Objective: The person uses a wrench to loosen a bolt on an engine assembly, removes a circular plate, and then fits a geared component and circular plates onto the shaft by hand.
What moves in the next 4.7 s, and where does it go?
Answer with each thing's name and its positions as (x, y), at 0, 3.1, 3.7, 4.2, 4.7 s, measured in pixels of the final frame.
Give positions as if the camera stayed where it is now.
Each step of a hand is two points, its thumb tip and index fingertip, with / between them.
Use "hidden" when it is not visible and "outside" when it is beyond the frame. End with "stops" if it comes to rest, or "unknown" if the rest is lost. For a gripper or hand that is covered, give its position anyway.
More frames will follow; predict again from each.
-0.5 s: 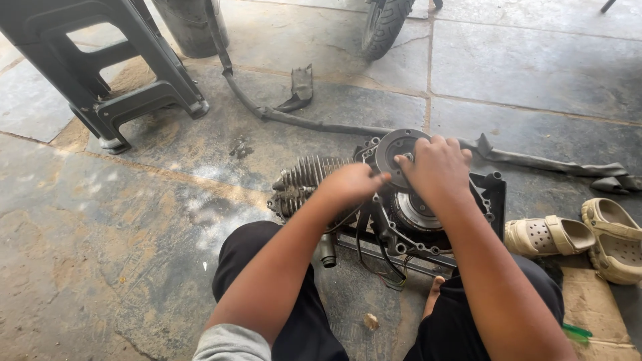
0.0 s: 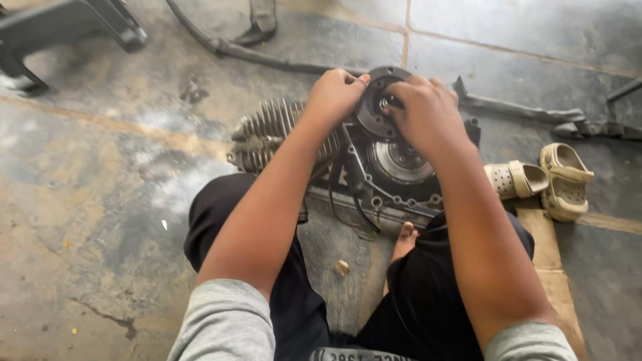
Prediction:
round dark metal plate: (387, 101) (392, 118) (405, 103) (428, 102) (373, 106)
left hand: (366, 76)/(355, 95) (369, 83)/(356, 88) (412, 209)/(391, 208) (395, 69)/(393, 90) (413, 318)/(418, 308)
right hand: (391, 113)/(389, 94) (405, 120)/(398, 115) (421, 92)/(438, 94) (458, 74)/(469, 79) (393, 89)/(407, 92)

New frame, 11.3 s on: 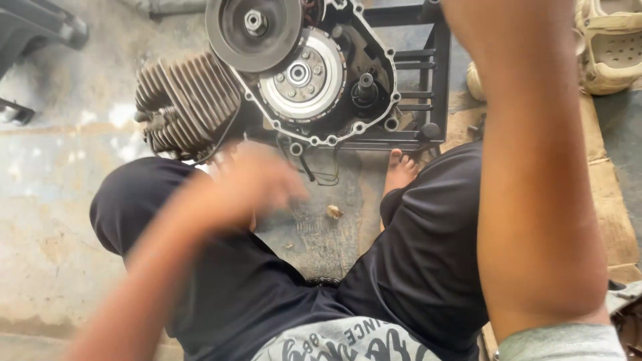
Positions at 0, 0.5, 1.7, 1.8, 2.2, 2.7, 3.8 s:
round dark metal plate: (254, 22) (274, 1) (254, 5) (254, 5) (249, 3) (245, 2) outside
left hand: (277, 190)/(293, 182) outside (288, 109)/(279, 111) (350, 233)/(328, 218) (252, 170)/(232, 184) (177, 217)/(184, 197) (61, 238)/(160, 165)

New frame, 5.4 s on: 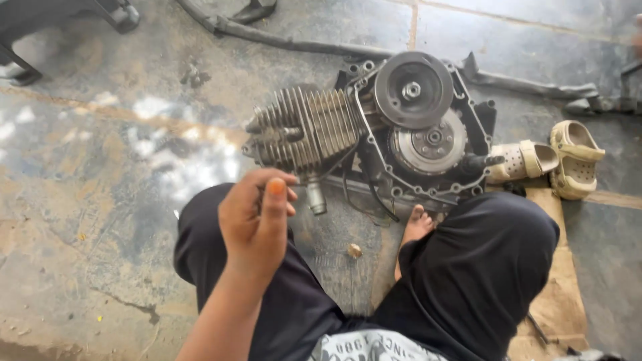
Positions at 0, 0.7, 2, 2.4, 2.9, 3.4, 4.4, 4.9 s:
round dark metal plate: (412, 90) (412, 90) (376, 90) (444, 75) (404, 80) (453, 104) (474, 70) (474, 70)
left hand: (283, 173)/(293, 172) (424, 200)/(422, 210) (369, 47)/(350, 58) (467, 212)/(446, 210) (378, 61)/(357, 72) (456, 98)/(437, 84) (422, 28)/outside (442, 252)/(451, 207)
right hand: (549, 81)/(541, 65) (398, 288)/(384, 269) (418, 254)/(406, 224) (417, 246)/(412, 219) (409, 247)/(397, 214) (410, 261)/(398, 232) (392, 245)/(386, 221) (397, 253)/(392, 236)

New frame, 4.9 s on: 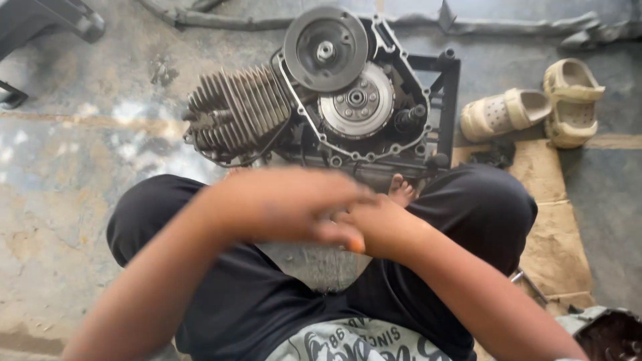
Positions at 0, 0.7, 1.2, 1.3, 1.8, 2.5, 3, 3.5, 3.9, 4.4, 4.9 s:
round dark metal plate: (325, 50) (308, 73) (300, 89) (300, 101) (300, 92) (317, 82) (318, 78) (311, 78) (308, 79) (316, 83) (315, 81)
left hand: (347, 241)/(367, 195) (330, 78)/(313, 64) (330, 82)/(318, 74) (323, 85)/(314, 77) (310, 78)/(304, 73) (326, 56)/(308, 58) (322, 55)/(305, 44) (321, 56)/(299, 41) (318, 57)/(298, 42) (308, 53)/(286, 44) (306, 53)/(284, 39)
right hand: (351, 245)/(348, 228) (354, 256)/(343, 227) (332, 95)/(342, 83) (322, 99)/(329, 81) (324, 96)/(330, 83) (323, 88)/(335, 80) (335, 91)/(335, 83) (320, 86)/(331, 75) (325, 88)/(329, 80) (320, 78)/(340, 73) (321, 84)/(331, 73)

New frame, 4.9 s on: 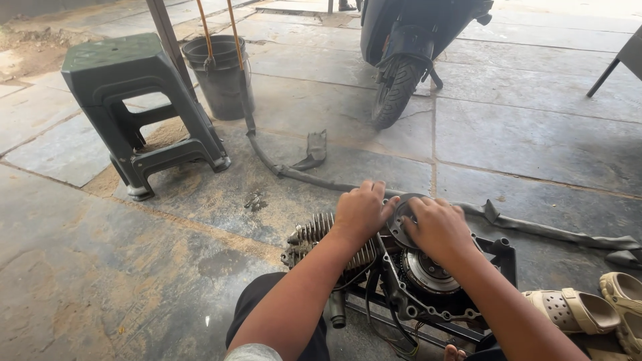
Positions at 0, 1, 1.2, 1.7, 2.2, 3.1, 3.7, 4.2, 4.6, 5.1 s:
left hand: (398, 199)/(379, 186) (393, 199)/(383, 191) (397, 198)/(386, 188) (400, 195)/(388, 169) (401, 197)/(388, 168) (392, 190)/(380, 175) (387, 186)/(373, 173) (363, 182)/(351, 176) (364, 181)/(351, 177) (374, 183)/(363, 178)
right hand: (405, 222)/(413, 215) (400, 217)/(412, 212) (399, 219)/(408, 215) (391, 221)/(400, 217) (399, 222)/(406, 214) (411, 224)/(416, 219) (419, 230)/(413, 218) (410, 221)/(421, 218) (406, 222)/(410, 204) (413, 226)/(414, 215)

